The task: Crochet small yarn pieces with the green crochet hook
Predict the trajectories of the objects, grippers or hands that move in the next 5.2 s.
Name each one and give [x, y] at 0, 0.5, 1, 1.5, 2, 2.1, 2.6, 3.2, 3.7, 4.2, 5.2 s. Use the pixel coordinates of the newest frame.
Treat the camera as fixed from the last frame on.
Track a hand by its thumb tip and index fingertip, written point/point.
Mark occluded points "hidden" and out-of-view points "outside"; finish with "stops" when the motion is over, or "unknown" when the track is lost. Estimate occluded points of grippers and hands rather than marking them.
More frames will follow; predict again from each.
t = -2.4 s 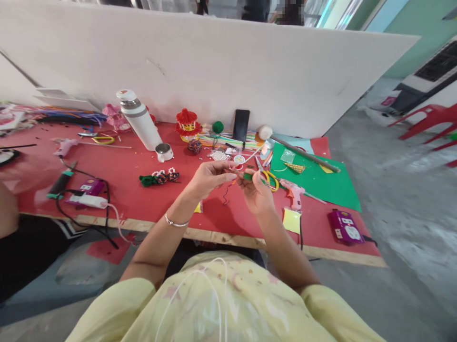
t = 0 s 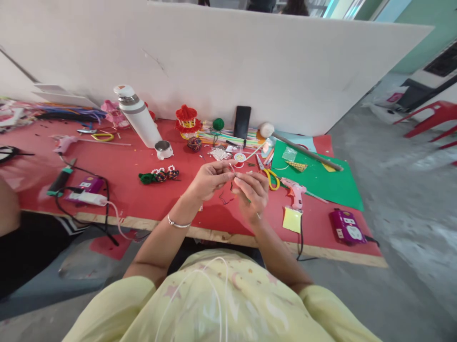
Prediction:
green crochet hook: [247, 190] [263, 189] [261, 180] [249, 192] [265, 183] [272, 182] [252, 182] [254, 188] [266, 182] [258, 177] [260, 185]
multicolored crocheted yarn piece: [230, 184] [221, 194] [228, 194] [233, 183] [225, 191] [224, 191] [235, 191] [235, 184] [227, 191] [234, 190] [233, 184]
left hand: [236, 175]/[238, 164] [231, 184]/[237, 175] [238, 187]/[243, 179] [241, 175]/[237, 157] [235, 183]/[238, 169] [235, 184]/[238, 172] [246, 185]/[248, 174] [241, 178]/[238, 156] [236, 183]/[239, 168] [245, 186]/[242, 184] [238, 183]/[233, 154]
right hand: [232, 189]/[235, 182] [246, 191]/[245, 181] [261, 179]/[251, 179] [239, 184]/[239, 174] [250, 187]/[244, 176] [253, 186]/[247, 177] [259, 177]/[250, 176] [244, 182]/[242, 174] [251, 183]/[247, 175] [261, 174]/[246, 174] [248, 179]/[245, 172]

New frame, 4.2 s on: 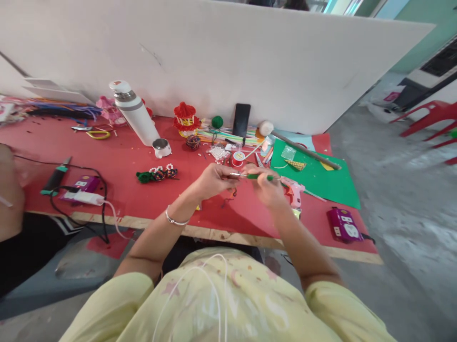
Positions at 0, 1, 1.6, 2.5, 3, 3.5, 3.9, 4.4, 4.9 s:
green crochet hook: [258, 177] [260, 185] [276, 183] [261, 187] [278, 179] [282, 176] [263, 180] [255, 193] [279, 183]
multicolored crocheted yarn piece: [234, 190] [232, 184] [226, 198] [235, 182] [227, 196] [225, 197] [238, 187] [235, 186] [228, 200]
left hand: [245, 186]/[242, 184] [238, 182]/[233, 153] [236, 195]/[241, 165] [239, 181]/[237, 151] [235, 192]/[244, 168] [231, 196]/[241, 188] [243, 183]/[246, 172] [237, 184]/[242, 160] [237, 199]/[248, 178]
right hand: [261, 174]/[246, 173] [248, 179]/[246, 172] [257, 187]/[252, 177] [246, 180]/[245, 172] [259, 180]/[254, 172] [276, 179]/[266, 180] [261, 177]/[251, 173] [240, 186]/[239, 176] [262, 188]/[256, 177]

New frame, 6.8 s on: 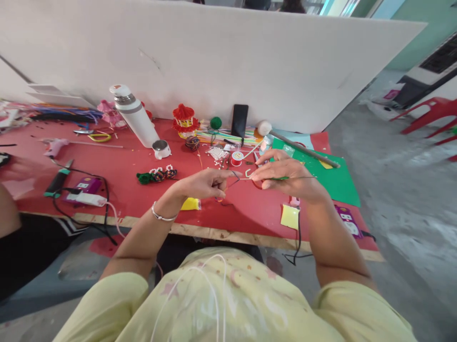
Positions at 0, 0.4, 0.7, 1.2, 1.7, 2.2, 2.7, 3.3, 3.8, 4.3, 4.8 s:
green crochet hook: [278, 179] [260, 175] [259, 176] [257, 189] [277, 180] [278, 177] [260, 181] [261, 192] [260, 185] [262, 175] [267, 176]
multicolored crocheted yarn piece: [222, 196] [230, 189] [236, 184] [235, 185] [224, 198] [221, 197] [236, 185] [233, 186] [221, 200] [216, 200] [215, 201]
right hand: [261, 188]/[253, 180] [264, 176]/[252, 173] [264, 176]/[251, 169] [244, 182]/[243, 173] [258, 188]/[251, 178] [264, 186]/[256, 180] [263, 179]/[253, 175] [246, 183]/[244, 176] [245, 187]/[241, 178] [247, 184]/[240, 175] [252, 187]/[244, 180]

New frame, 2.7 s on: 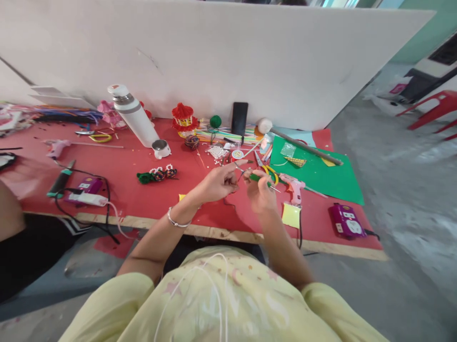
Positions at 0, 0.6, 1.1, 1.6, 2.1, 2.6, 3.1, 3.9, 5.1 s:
green crochet hook: [258, 180] [259, 191] [257, 184] [260, 173] [264, 175] [265, 175] [252, 177] stops
multicolored crocheted yarn piece: [234, 184] [232, 185] [219, 200] [215, 200] [213, 200] [224, 191] [224, 185] [225, 192] [227, 192]
left hand: [236, 189]/[246, 162] [237, 188]/[235, 155] [227, 204]/[239, 166] [218, 202]/[236, 173] [216, 204]/[237, 184] [229, 191]/[238, 177] [232, 183]/[237, 172] [234, 185]/[237, 164] [234, 183]/[235, 159]
right hand: [261, 178]/[251, 174] [244, 183]/[242, 175] [243, 186]/[238, 178] [245, 183]/[237, 174] [250, 186]/[241, 179] [249, 184]/[242, 178] [251, 176]/[243, 175] [252, 174]/[247, 173] [252, 173]/[246, 171]

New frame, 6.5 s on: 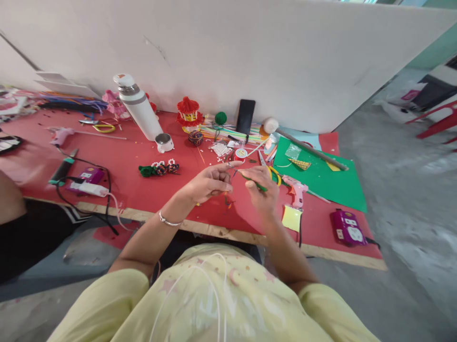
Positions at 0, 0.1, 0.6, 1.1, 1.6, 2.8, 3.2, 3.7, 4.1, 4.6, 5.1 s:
green crochet hook: [258, 185] [262, 185] [278, 186] [276, 184] [273, 186] [251, 183] [252, 183] [249, 194] [258, 191] stops
multicolored crocheted yarn piece: [227, 197] [221, 200] [215, 206] [220, 202] [215, 200] [232, 184] [230, 194] [232, 185] [228, 193] stops
left hand: [233, 190]/[241, 164] [229, 194]/[242, 171] [224, 206]/[244, 192] [233, 196]/[242, 192] [232, 193]/[239, 194] [241, 188]/[241, 185] [239, 185]/[239, 167] [240, 177]/[231, 153] [237, 178]/[230, 151] [236, 179]/[237, 153] [232, 179]/[242, 157]
right hand: [243, 183]/[240, 175] [247, 185]/[243, 177] [262, 194]/[254, 188] [261, 189]/[254, 184] [257, 191]/[250, 185] [246, 180]/[242, 175] [246, 181]/[242, 176] [238, 187]/[238, 178] [245, 186]/[241, 178] [242, 189]/[239, 179] [240, 189]/[237, 178]

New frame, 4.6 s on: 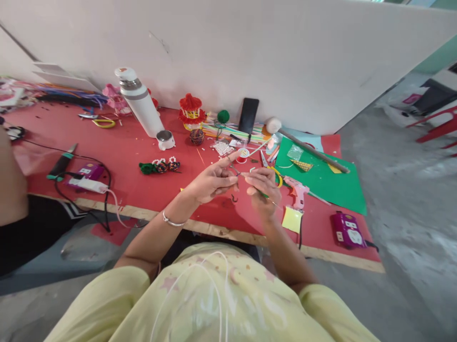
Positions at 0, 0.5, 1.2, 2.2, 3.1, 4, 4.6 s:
green crochet hook: [260, 192] [260, 189] [266, 181] [276, 181] [257, 192] [277, 183] [281, 185]
multicolored crocheted yarn piece: [233, 194] [232, 193] [231, 197] [228, 194] [234, 191] [232, 200] [230, 204]
left hand: [240, 180]/[240, 152] [235, 179]/[245, 157] [240, 183]/[255, 169] [234, 182]/[248, 171] [242, 179]/[246, 162] [244, 192]/[253, 179] [242, 200]/[246, 202]
right hand: [245, 190]/[243, 180] [243, 190]/[241, 178] [262, 181]/[251, 179] [257, 186]/[251, 177] [245, 184]/[241, 177] [262, 187]/[257, 178] [272, 189]/[261, 187]

